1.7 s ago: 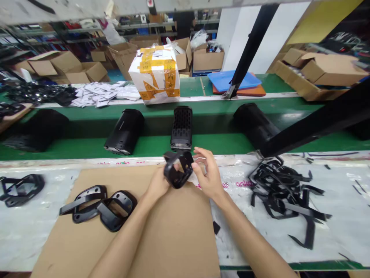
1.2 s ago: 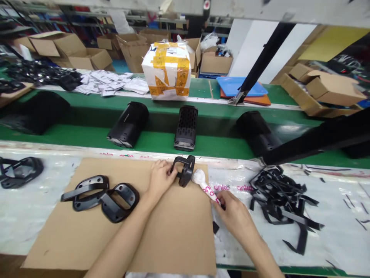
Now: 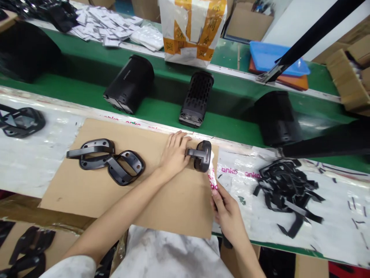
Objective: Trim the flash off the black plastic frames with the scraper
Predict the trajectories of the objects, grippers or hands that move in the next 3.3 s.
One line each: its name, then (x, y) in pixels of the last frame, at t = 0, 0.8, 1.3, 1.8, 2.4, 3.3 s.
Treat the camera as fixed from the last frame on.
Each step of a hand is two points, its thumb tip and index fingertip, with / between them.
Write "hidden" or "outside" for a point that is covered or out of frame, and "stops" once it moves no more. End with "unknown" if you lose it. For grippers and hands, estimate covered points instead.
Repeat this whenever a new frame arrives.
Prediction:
black plastic frame with handle: (201, 156) (201, 155) (197, 157) (197, 167) (207, 169) (203, 156)
white-wrapped tool with black handle: (214, 190) (214, 188) (228, 183) (233, 189) (234, 169) (215, 194)
left hand: (188, 151)/(192, 140) (186, 152)/(192, 140) (187, 151)/(193, 141) (202, 163)/(205, 163) (192, 174)/(199, 160) (191, 151)/(195, 140)
right hand: (212, 190)/(208, 183) (209, 190)/(205, 187) (220, 187)/(218, 180) (209, 194)/(214, 184) (219, 165)/(219, 170) (213, 194)/(206, 192)

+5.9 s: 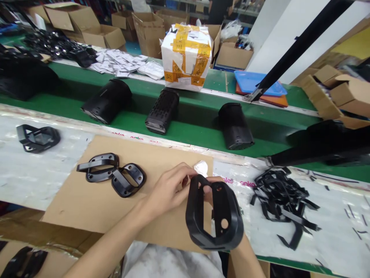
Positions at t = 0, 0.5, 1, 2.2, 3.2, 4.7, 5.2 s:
black plastic frame with handle: (214, 214) (229, 195) (213, 191) (187, 217) (184, 258) (188, 209) (180, 194)
left hand: (196, 183)/(198, 181) (202, 181)/(202, 187) (187, 175)/(187, 185) (182, 200)/(179, 208) outside/(192, 232) (195, 215)/(196, 185) (178, 180)/(187, 173)

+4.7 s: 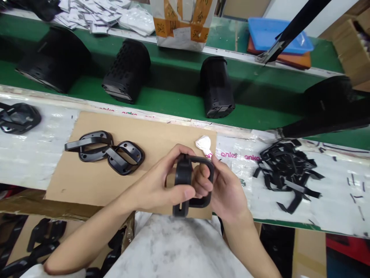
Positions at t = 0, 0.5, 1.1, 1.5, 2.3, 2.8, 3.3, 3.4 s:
black plastic frame with handle: (190, 185) (181, 171) (183, 184) (184, 190) (183, 175) (203, 154) (209, 168) (208, 168)
left hand: (199, 193)/(199, 160) (177, 155)/(187, 148) (180, 159)/(194, 147) (184, 208)/(197, 194) (180, 189)/(176, 155) (182, 183)/(180, 135) (192, 194)/(184, 148) (191, 192)/(183, 148)
right hand: (212, 154)/(207, 176) (208, 181)/(197, 182) (188, 212)/(191, 206) (189, 217)/(201, 221) (172, 207)/(183, 211) (231, 145)/(229, 163) (223, 143)/(208, 164) (222, 140)/(214, 157)

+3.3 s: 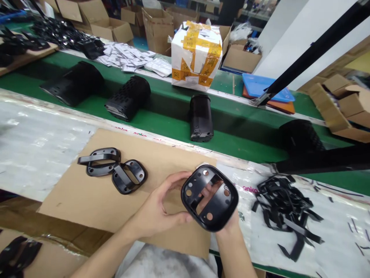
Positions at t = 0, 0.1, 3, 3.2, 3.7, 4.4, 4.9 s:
black plastic frame with handle: (102, 161) (102, 161) hidden (201, 160) (203, 165) stops
right hand: (222, 174)/(209, 193) (222, 172)/(214, 186) (261, 158)/(254, 158) (222, 151)/(218, 150) (220, 156)/(216, 151) (219, 157)/(221, 157) (221, 155)/(222, 157)

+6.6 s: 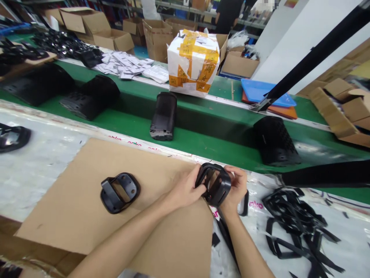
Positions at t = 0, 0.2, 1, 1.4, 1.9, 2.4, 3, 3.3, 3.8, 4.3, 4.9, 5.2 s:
black plastic frame with handle: (214, 184) (215, 185) (203, 181) (208, 182) (214, 184) (220, 179) (224, 180) (209, 179) (183, 161) (192, 175) (194, 173) (194, 172)
left hand: (202, 186)/(202, 181) (203, 188)/(203, 182) (196, 155)/(193, 172) (201, 162)/(198, 178) (204, 166)/(202, 178) (211, 172)/(206, 182) (214, 174)/(208, 185) (206, 178)/(201, 175) (179, 154)/(180, 157) (185, 170)/(188, 161) (181, 169)/(187, 154) (181, 168)/(186, 153)
right hand: (219, 172)/(226, 171) (218, 172)/(222, 166) (209, 171)/(209, 162) (211, 168)/(208, 172) (210, 170)/(208, 175) (214, 167)/(210, 170) (215, 165)/(212, 172) (218, 166)/(212, 170) (214, 213)/(214, 203) (211, 221)/(214, 217) (208, 217)/(208, 205) (224, 219)/(220, 205)

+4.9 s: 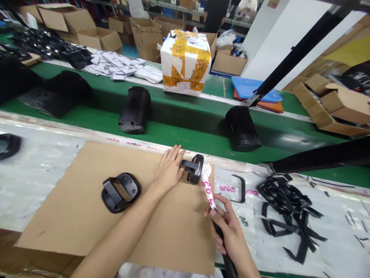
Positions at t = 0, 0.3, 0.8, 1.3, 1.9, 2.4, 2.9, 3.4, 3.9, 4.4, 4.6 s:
black plastic frame with handle: (194, 168) (194, 167) (192, 166) (193, 166) (194, 167) (195, 166) (193, 171) (190, 179) (200, 188) (192, 165) (193, 165)
white-wrapped tool with black handle: (213, 208) (220, 207) (220, 216) (207, 204) (223, 205) (220, 204) (217, 201) (213, 197) (217, 176) (216, 177) (218, 200)
right hand: (210, 206)/(209, 196) (225, 205)/(220, 194) (213, 217)/(212, 214) (209, 213)/(206, 202) (216, 214)/(218, 203) (215, 211)/(212, 201) unknown

